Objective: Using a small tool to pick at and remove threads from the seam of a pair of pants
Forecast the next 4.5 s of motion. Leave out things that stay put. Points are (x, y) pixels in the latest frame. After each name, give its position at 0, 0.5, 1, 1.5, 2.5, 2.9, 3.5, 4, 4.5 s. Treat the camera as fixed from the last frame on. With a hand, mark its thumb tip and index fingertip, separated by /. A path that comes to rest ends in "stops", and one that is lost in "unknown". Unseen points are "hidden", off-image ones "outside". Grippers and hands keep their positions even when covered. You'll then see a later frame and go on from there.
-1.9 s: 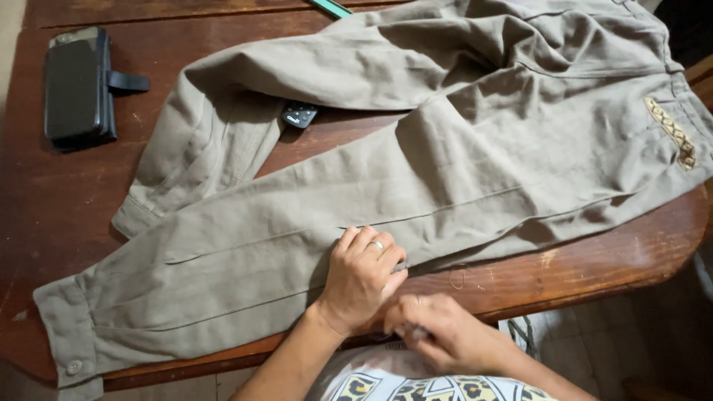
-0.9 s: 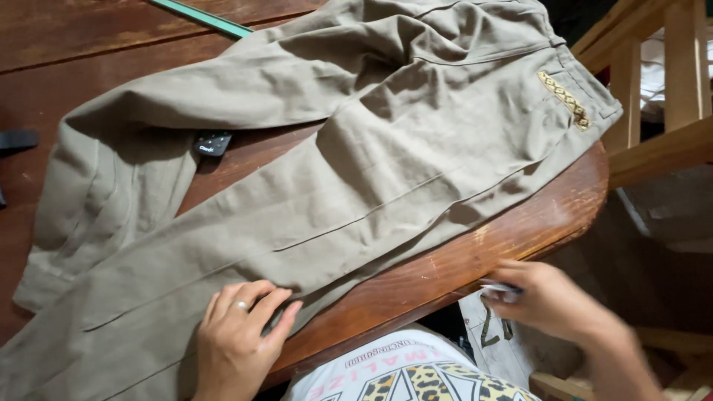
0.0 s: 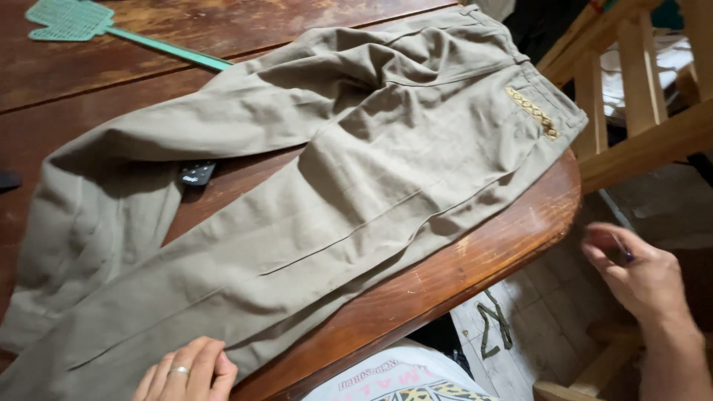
khaki pants: (340, 176) (329, 181) (359, 167) (372, 168) (362, 171) stops
blue-handled thread snips: (626, 254) (382, 271) (462, 185) (436, 196) (364, 252) (358, 256) stops
left hand: (206, 348)/(219, 344) (191, 354)/(205, 326) (280, 276)/(281, 286) (338, 264)/(338, 260) (339, 255)/(350, 256) (338, 257)/(349, 256) stops
right hand: (585, 252)/(592, 227) (377, 273)/(357, 259) (427, 193)/(429, 193) (411, 206)/(419, 200) (354, 260)/(373, 278) (347, 262)/(372, 277) stops

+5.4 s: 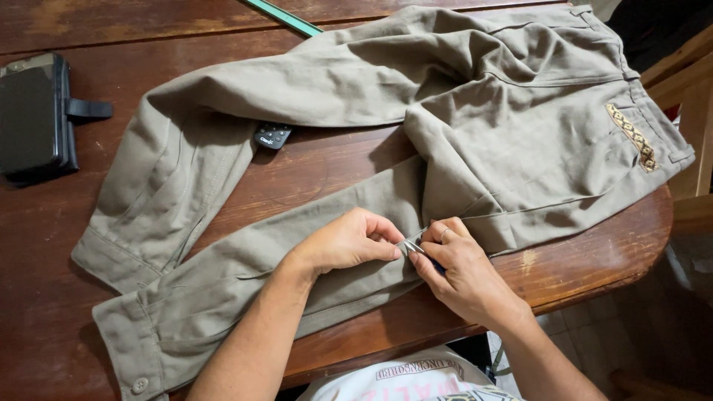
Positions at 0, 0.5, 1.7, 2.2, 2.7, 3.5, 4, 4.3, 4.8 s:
blue-handled thread snips: (422, 252) (421, 253) (421, 254) (447, 245) (487, 237) (475, 238) (471, 243) (472, 241) (480, 230)
left hand: (400, 255)/(407, 252) (402, 256)/(405, 254) (403, 258)/(408, 253) (401, 259)/(416, 257) (413, 256)/(419, 251) (441, 236)/(449, 236) stops
right hand: (410, 258)/(433, 274) (410, 256)/(427, 272) (410, 258)/(418, 271) (436, 247)/(441, 261) (477, 236)/(473, 261) (463, 242)/(475, 258) (458, 248)/(474, 262) (459, 244)/(475, 259) (468, 235)/(477, 254)

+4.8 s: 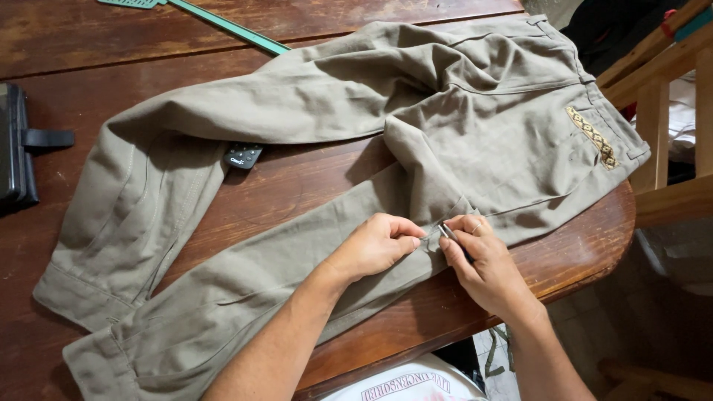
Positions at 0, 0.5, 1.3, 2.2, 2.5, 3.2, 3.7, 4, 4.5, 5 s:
khaki pants: (424, 169) (424, 169) (421, 172) (418, 172) (420, 174) (420, 174) (420, 175) (413, 176) stops
blue-handled thread snips: (453, 237) (450, 239) (463, 243) (455, 240) (455, 268) (436, 229) (481, 226) (557, 283) (521, 288) (481, 293)
left hand: (418, 246)/(427, 244) (417, 247)/(426, 244) (415, 271)/(423, 252) (419, 263)/(412, 257) (420, 266)/(409, 264) (414, 257)/(399, 260) (403, 275)/(391, 263) (379, 303)/(367, 287) (351, 327)/(339, 298) (357, 301)/(349, 297)
right hand: (442, 243)/(453, 261) (439, 241)/(449, 259) (433, 240)/(431, 235) (432, 243)/(426, 242) (427, 274)/(423, 277) (420, 237)/(416, 243) (461, 222)/(456, 223) (529, 295)/(519, 298) (636, 340)/(635, 303) (478, 283)/(464, 295)

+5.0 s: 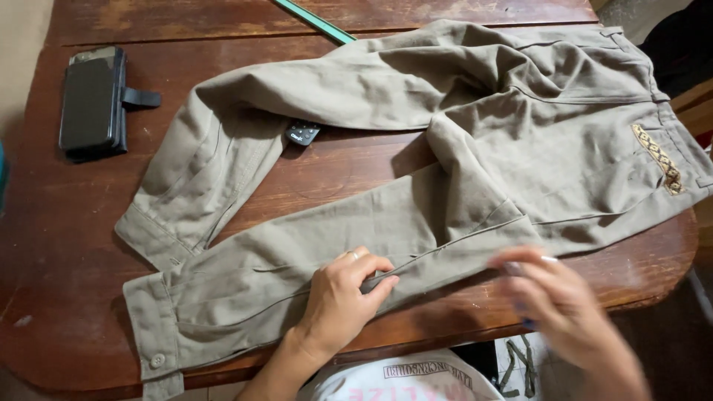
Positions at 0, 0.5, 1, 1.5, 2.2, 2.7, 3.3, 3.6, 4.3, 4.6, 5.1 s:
blue-handled thread snips: (519, 292) (435, 283) (422, 297) (420, 296) (418, 293) (418, 292) (417, 290) (416, 289) (434, 261) (430, 289) (418, 293)
left hand: (395, 279)/(388, 273) (380, 270)/(376, 296) (387, 277)/(378, 295) (386, 274)/(378, 297) (393, 277)/(384, 291) (393, 280)/(386, 284) (393, 279)/(387, 284) (392, 279)/(385, 283) (391, 276)/(385, 287) (395, 278)/(387, 287) (396, 279)/(387, 286)
right hand: (518, 281)/(500, 292) (429, 285)/(437, 304) (409, 298)/(428, 311) (407, 299)/(427, 310) (405, 295)/(424, 306) (405, 295)/(421, 304) (405, 292)/(420, 300) (404, 292)/(418, 299) (428, 260)/(443, 282) (416, 291)/(430, 304) (405, 294)/(425, 306)

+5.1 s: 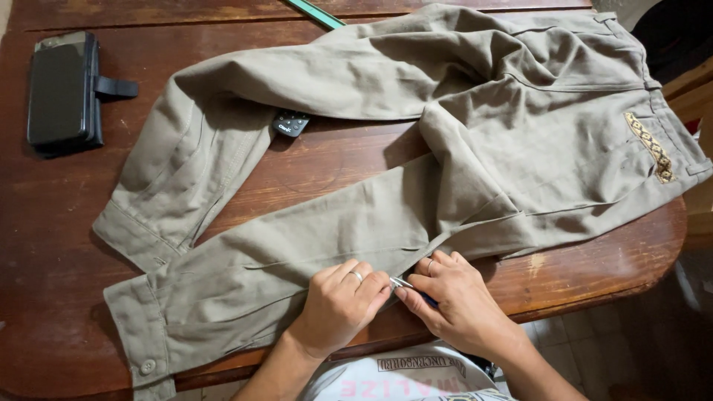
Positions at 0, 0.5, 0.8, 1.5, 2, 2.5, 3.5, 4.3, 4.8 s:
blue-handled thread snips: (412, 288) (463, 262) (454, 259) (453, 265) (454, 263) (455, 264) (472, 263) (475, 262) (463, 268)
left hand: (390, 275)/(380, 283) (415, 273)/(401, 258) (430, 257)/(421, 253) (427, 255)/(424, 252) (428, 256)/(424, 253) (427, 257)/(424, 253) stops
right hand: (399, 290)/(419, 302) (451, 263)/(466, 289) (441, 259)/(462, 282) (440, 264)/(464, 286) (441, 263)/(461, 286) (443, 264)/(465, 286) (441, 256)/(439, 252) (438, 270)/(454, 253) (449, 267)/(448, 252)

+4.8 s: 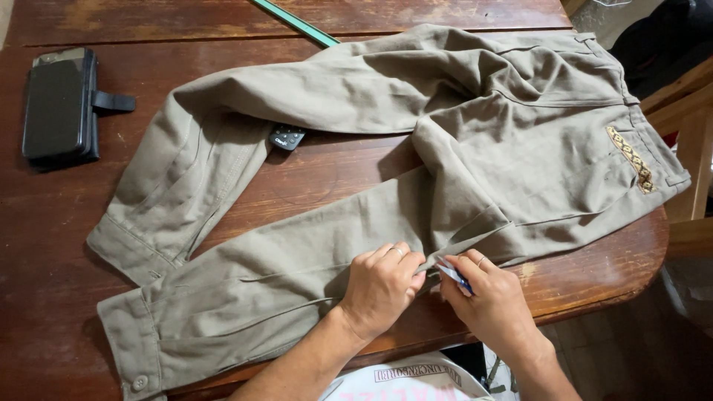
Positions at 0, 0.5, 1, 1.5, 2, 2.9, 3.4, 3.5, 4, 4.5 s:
khaki pants: (449, 172) (449, 171) (447, 174) (445, 172) (446, 174) (466, 169) stops
blue-handled thread snips: (457, 277) (463, 312) (418, 308) (509, 244) (668, 307) (479, 271) (391, 287) stops
left hand: (418, 271)/(418, 267) (428, 279)/(421, 271) (409, 292)/(394, 288) (393, 283)/(385, 279) (346, 306)/(338, 299) (366, 275)/(373, 276) (365, 276)/(375, 275) stops
right hand: (444, 277)/(442, 262) (447, 308)/(442, 318) (416, 304)/(410, 314) (496, 257)/(490, 255) (614, 289)/(621, 283) (458, 275)/(448, 284) (380, 290)/(396, 304) (380, 289)/(394, 303) stops

